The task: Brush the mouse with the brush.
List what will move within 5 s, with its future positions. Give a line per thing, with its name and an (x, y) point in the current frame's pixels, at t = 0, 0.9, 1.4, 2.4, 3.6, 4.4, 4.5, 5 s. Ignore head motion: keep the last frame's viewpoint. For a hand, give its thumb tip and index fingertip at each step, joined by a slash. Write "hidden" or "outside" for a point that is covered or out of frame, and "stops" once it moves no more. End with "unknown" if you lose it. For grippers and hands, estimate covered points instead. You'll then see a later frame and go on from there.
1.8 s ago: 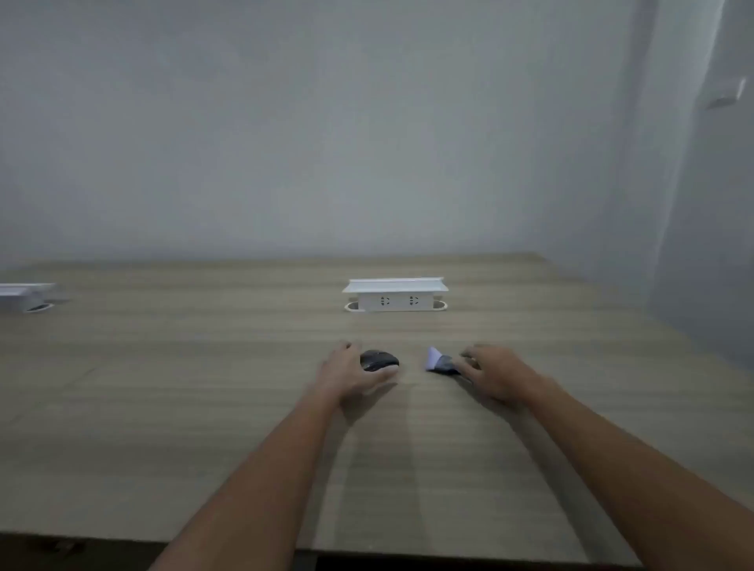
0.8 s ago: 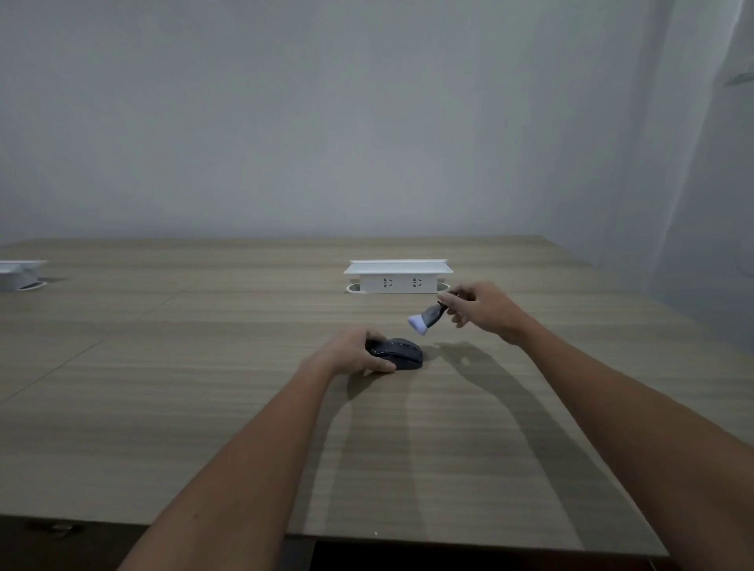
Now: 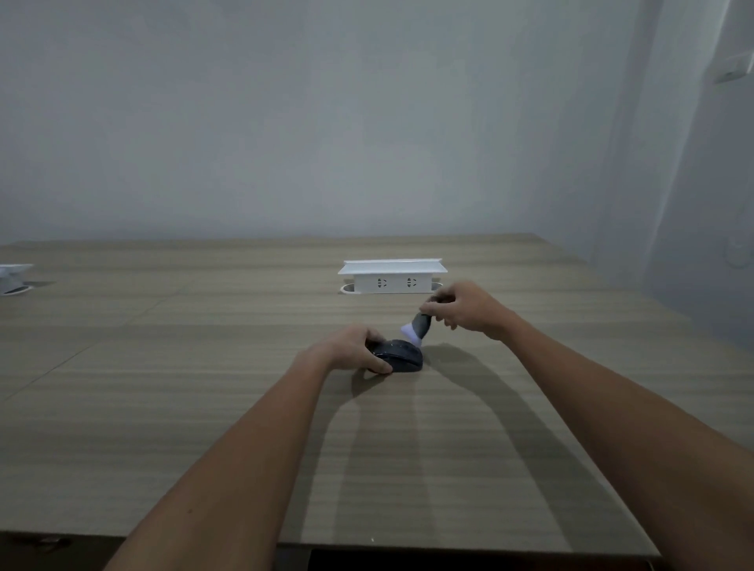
dark-handled brush with white bristles: (421, 324) (420, 324) (431, 330) (420, 334) (432, 338) (424, 336) (438, 337) (416, 328)
right hand: (425, 309)/(429, 316) (423, 311)/(429, 320) (433, 318)/(440, 327) (426, 321)/(436, 333) (436, 328)/(438, 334) (427, 323)/(430, 330) (435, 327)/(441, 334) (417, 318)/(428, 329)

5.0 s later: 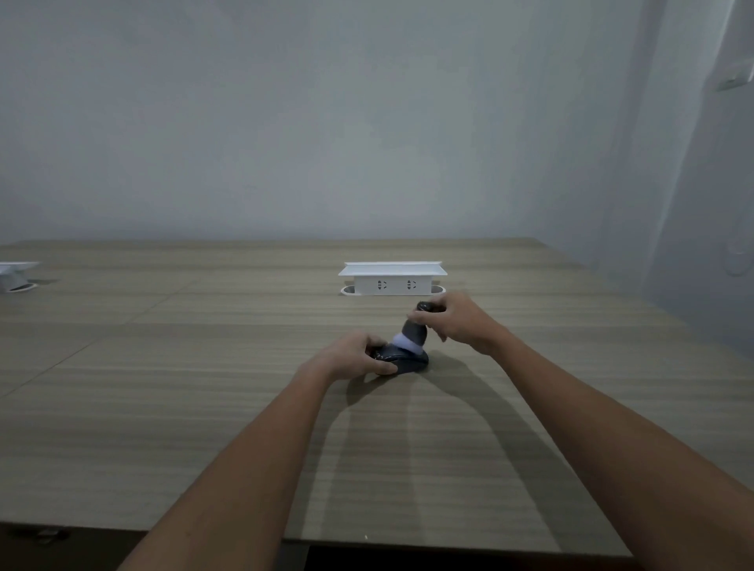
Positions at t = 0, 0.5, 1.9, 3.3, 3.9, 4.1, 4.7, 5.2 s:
dark-handled brush with white bristles: (415, 330) (417, 326) (433, 333) (425, 342) (430, 347) (434, 343) stops
left hand: (396, 369)/(393, 363) (396, 370)/(393, 361) (396, 371)/(394, 359) (398, 349)/(395, 342) (394, 347)/(399, 341) stops
right hand: (415, 320)/(426, 330) (416, 318)/(430, 327) (430, 325)/(439, 331) (429, 331)/(439, 341) (432, 340)/(436, 347) (432, 333)/(440, 341) stops

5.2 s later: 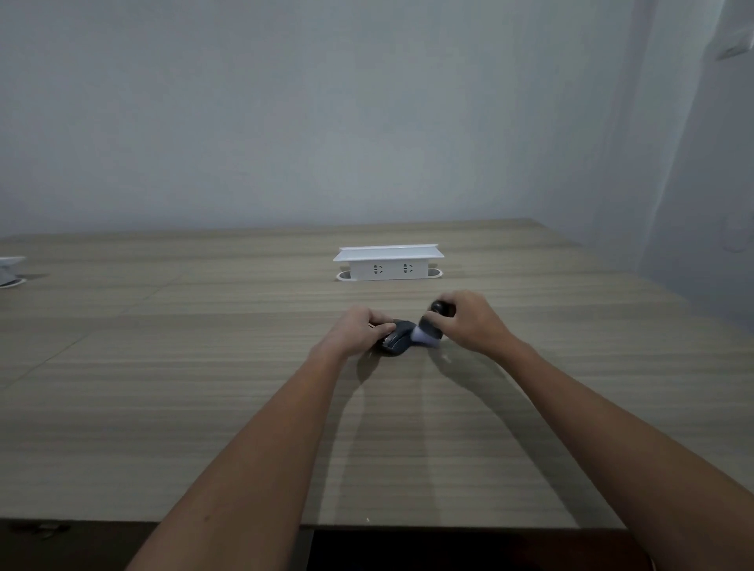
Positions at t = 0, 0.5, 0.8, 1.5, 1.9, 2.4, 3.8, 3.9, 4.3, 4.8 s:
dark-handled brush with white bristles: (432, 324) (418, 335) (418, 334) (423, 334) (436, 323) (421, 338) (428, 308) (421, 312) (425, 321) (429, 314)
left hand: (390, 326)/(395, 327) (389, 327)/(391, 332) (389, 326)/(394, 330) (388, 328)/(389, 334) (389, 328)/(389, 335) (388, 328)/(392, 332) (374, 341)/(380, 314) (385, 351)/(389, 314) (394, 358)/(400, 322) (392, 360)/(393, 332)
right hand: (427, 314)/(436, 321) (420, 323)/(427, 333) (420, 322)/(427, 330) (425, 323)/(430, 330) (431, 314)/(440, 323) (423, 325)/(430, 337) (430, 298)/(442, 310) (425, 300)/(437, 313) (427, 307)/(440, 318) (429, 302)/(439, 311)

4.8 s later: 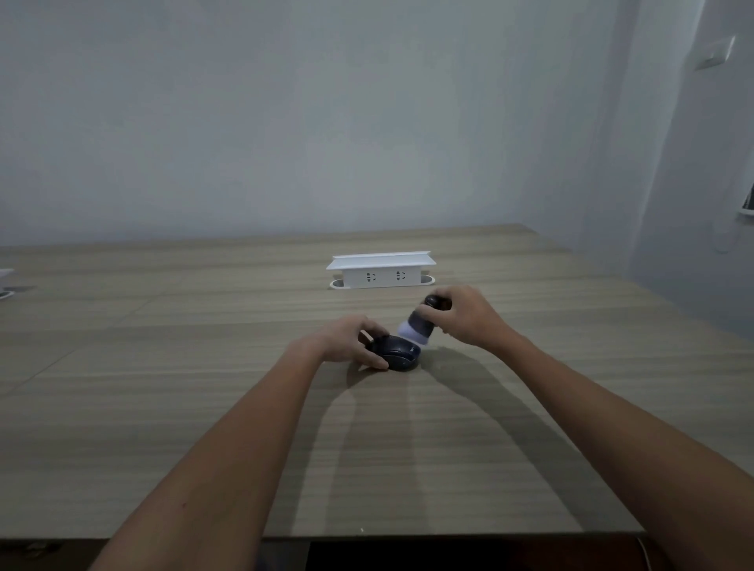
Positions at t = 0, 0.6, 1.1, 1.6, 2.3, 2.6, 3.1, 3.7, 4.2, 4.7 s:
dark-handled brush with white bristles: (422, 321) (432, 324) (417, 333) (416, 328) (430, 338) (431, 339) (410, 351) (413, 352) (429, 337) (415, 347)
left hand: (386, 368)/(387, 339) (387, 365)/(387, 347) (391, 364)/(380, 345) (394, 365)/(377, 346) (387, 342)/(392, 334) stops
right hand: (422, 309)/(431, 318) (427, 316)/(432, 322) (415, 326)/(417, 328) (417, 321)/(418, 324) (433, 330)/(428, 333) (432, 331)/(427, 332) (413, 342)/(408, 342) (416, 342)/(412, 343) (426, 329)/(422, 332) (413, 335)/(414, 341)

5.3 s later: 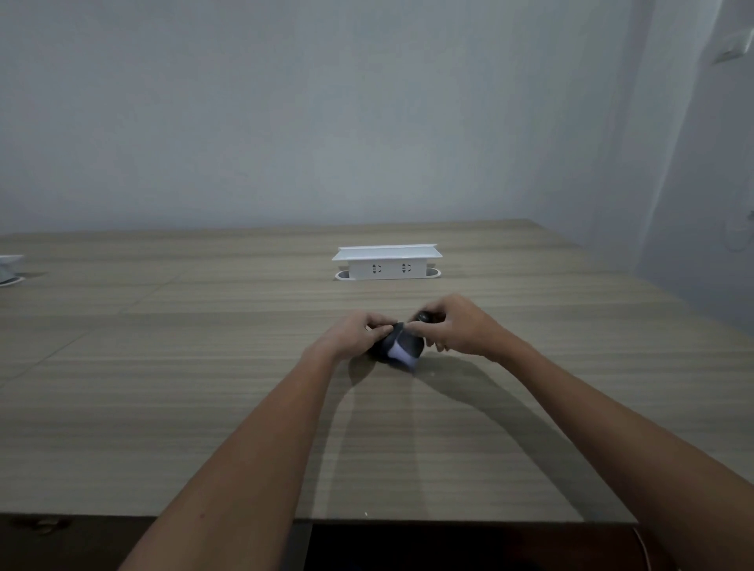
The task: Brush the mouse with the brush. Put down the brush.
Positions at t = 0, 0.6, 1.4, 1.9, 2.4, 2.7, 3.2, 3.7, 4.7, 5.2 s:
black computer mouse: (389, 344) (391, 343) (397, 341) (402, 340) (407, 344) (404, 346) (390, 351) (389, 350) (393, 346) (394, 346)
dark-handled brush with white bristles: (412, 341) (425, 334) (441, 318) (439, 324) (444, 319) (440, 330) (431, 330) (417, 341) (429, 343) (431, 339)
left hand: (389, 328)/(398, 324) (388, 329)/(396, 325) (406, 346)/(404, 324) (398, 353)/(401, 331) (388, 355)/(407, 327) (378, 337)/(393, 310) (392, 328)/(393, 332) (393, 326)/(397, 331) stops
right hand: (413, 327)/(414, 334) (423, 320)/(423, 327) (443, 307)/(445, 316) (447, 313)/(449, 322) (453, 310)/(454, 317) (450, 319)/(452, 328) (436, 316)/(441, 327) (423, 329)/(422, 333) (431, 336)/(427, 334) (429, 331)/(425, 331)

